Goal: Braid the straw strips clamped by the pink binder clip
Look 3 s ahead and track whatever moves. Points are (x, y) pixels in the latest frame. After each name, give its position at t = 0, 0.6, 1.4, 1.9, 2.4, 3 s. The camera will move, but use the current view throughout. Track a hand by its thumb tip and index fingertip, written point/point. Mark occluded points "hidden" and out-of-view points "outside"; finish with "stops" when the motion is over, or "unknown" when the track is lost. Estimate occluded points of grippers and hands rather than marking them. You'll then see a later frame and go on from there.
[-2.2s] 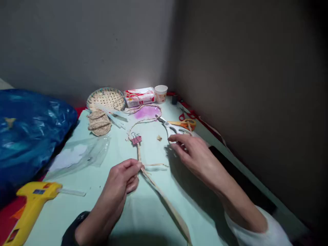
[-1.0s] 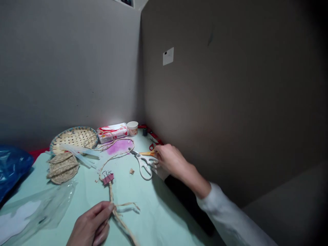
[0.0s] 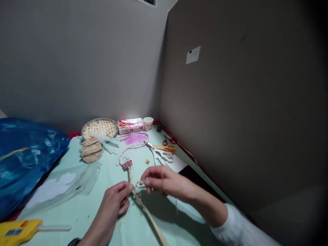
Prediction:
thin curved straw strip: (189, 154) (186, 149) (182, 144) (179, 146) (150, 208) (144, 186)
short straw scrap: (141, 184) (169, 137) (169, 135) hidden hidden hidden
right hand: (144, 183)/(142, 187) (170, 149)/(169, 149) (183, 156)/(180, 154) (175, 144)/(174, 146) (156, 206)/(158, 211) (147, 173)/(142, 178)

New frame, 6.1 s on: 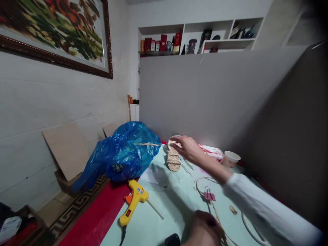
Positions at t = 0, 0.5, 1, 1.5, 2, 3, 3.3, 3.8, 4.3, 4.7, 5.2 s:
straw braid with pink binder clip: (217, 215) (215, 211) (226, 218) (237, 222) (235, 236) (239, 232) (241, 230) outside stops
white-handled scissors: (252, 226) (252, 226) (252, 226) (252, 226) (252, 226) (252, 226) (252, 226) (252, 226) (252, 226) (252, 226) (247, 203)
wide straw strip: (149, 144) (149, 140) (233, 208) outside outside outside outside outside outside outside (211, 244)
left hand: (220, 233)/(223, 234) (219, 231)/(221, 231) (226, 230)/(222, 235) (227, 234)/(224, 234) (222, 233)/(219, 237) unknown
right hand: (173, 145)/(170, 143) (165, 141)/(162, 144) (269, 238)/(264, 245) outside (217, 216)/(213, 212) (250, 216)/(240, 209) (249, 215)/(243, 214) (249, 224)/(236, 213) (250, 220)/(244, 221) (261, 214)/(249, 209) (257, 219)/(256, 214)

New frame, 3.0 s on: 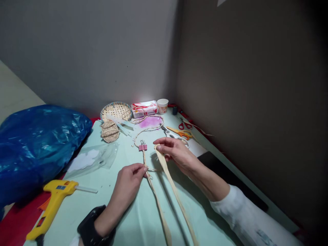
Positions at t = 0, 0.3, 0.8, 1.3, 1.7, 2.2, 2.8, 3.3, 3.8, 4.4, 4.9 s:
straw braid with pink binder clip: (145, 165) (146, 163) (149, 180) stops
white-handled scissors: (173, 135) (173, 135) (173, 135) (173, 135) (173, 135) (168, 135) (180, 141) (204, 156) (208, 172) (211, 172) (195, 155)
wide straw strip: (174, 189) (162, 191) (140, 189) (143, 184) (133, 192) (126, 189) (129, 185) (138, 178) (148, 177) (163, 174) (147, 197)
right hand: (155, 147)/(153, 145) (154, 147)/(152, 149) (145, 157)/(145, 152) (151, 152)/(148, 155) (159, 142)/(155, 142) (173, 143)/(174, 139) (187, 142)/(183, 140) (207, 170)/(192, 151) (208, 199)/(194, 170) (204, 184)/(200, 173) (200, 166)/(199, 161)

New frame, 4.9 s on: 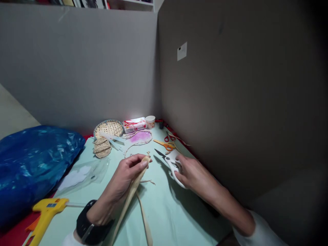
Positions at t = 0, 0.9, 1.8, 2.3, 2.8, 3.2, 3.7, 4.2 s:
white-handled scissors: (172, 162) (160, 155) stops
wide straw strip: (130, 196) (129, 206) (145, 211) (144, 211) (144, 214) (141, 216) (168, 205) hidden
narrow split straw strip: hidden hidden hidden hidden hidden hidden (115, 172) (99, 221)
left hand: (149, 161)/(148, 161) (133, 165)/(133, 163) (135, 172)/(133, 176) (134, 173)/(131, 180) (133, 174)/(130, 179) (132, 170)/(132, 175) (108, 166)/(105, 165) (100, 164)/(94, 166)
right hand: (177, 171)/(177, 167) (126, 171)/(131, 166) (135, 174)/(138, 177) (133, 176)/(136, 180) (135, 178)/(133, 183) (134, 176)/(134, 183) (173, 215)/(165, 209) unknown

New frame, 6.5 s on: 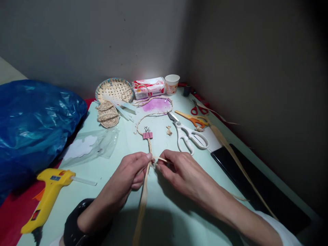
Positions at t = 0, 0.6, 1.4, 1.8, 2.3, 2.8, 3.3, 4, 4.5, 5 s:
straw braid with pink binder clip: (151, 150) (150, 151) (150, 150) (151, 150) (149, 150) (150, 151) (148, 151) stops
narrow split straw strip: (163, 160) (164, 163) (155, 163) (156, 165) (156, 162) (154, 164) (163, 177) (178, 200) (193, 217) hidden
left hand: (153, 154)/(150, 167) (156, 158)/(156, 164) (156, 158)/(154, 166) (156, 157)/(154, 162) (156, 158)/(151, 164) (155, 158)/(153, 167) (153, 162)/(153, 166) (149, 162)/(146, 167) (150, 161)/(145, 155) (144, 160)/(148, 157)
right hand: (161, 164)/(163, 171) (166, 149)/(164, 156) (160, 160)/(162, 167) (159, 164)/(158, 172) (160, 163)/(160, 169) (161, 166)/(157, 170) (152, 176)/(147, 174) (147, 163)/(150, 173) (150, 162)/(149, 175) (150, 160)/(151, 173)

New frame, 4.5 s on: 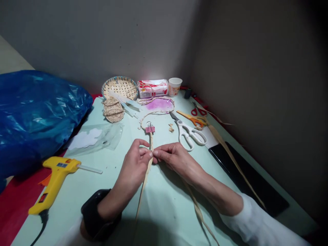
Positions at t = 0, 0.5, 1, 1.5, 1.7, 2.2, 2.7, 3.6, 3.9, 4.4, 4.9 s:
straw braid with pink binder clip: (152, 144) (152, 143) (153, 143) (152, 143) (153, 142) (157, 141) stops
left hand: (155, 152)/(151, 146) (150, 151)/(153, 148) (149, 148)/(150, 149) (153, 153)/(152, 162) (156, 161)/(159, 161) (154, 151)/(155, 152) (164, 156)/(163, 157) (163, 150)/(159, 148) (161, 153)/(157, 152) (163, 154)/(159, 156) (164, 152)/(159, 157)
right hand: (155, 152)/(155, 164) (156, 150)/(157, 161) (155, 153)/(158, 162) (157, 152)/(158, 163) (156, 150)/(158, 162) (159, 148)/(157, 158) (158, 150)/(159, 165) (165, 152)/(161, 155) (163, 151)/(162, 155) (163, 151)/(163, 153) (161, 153)/(161, 154)

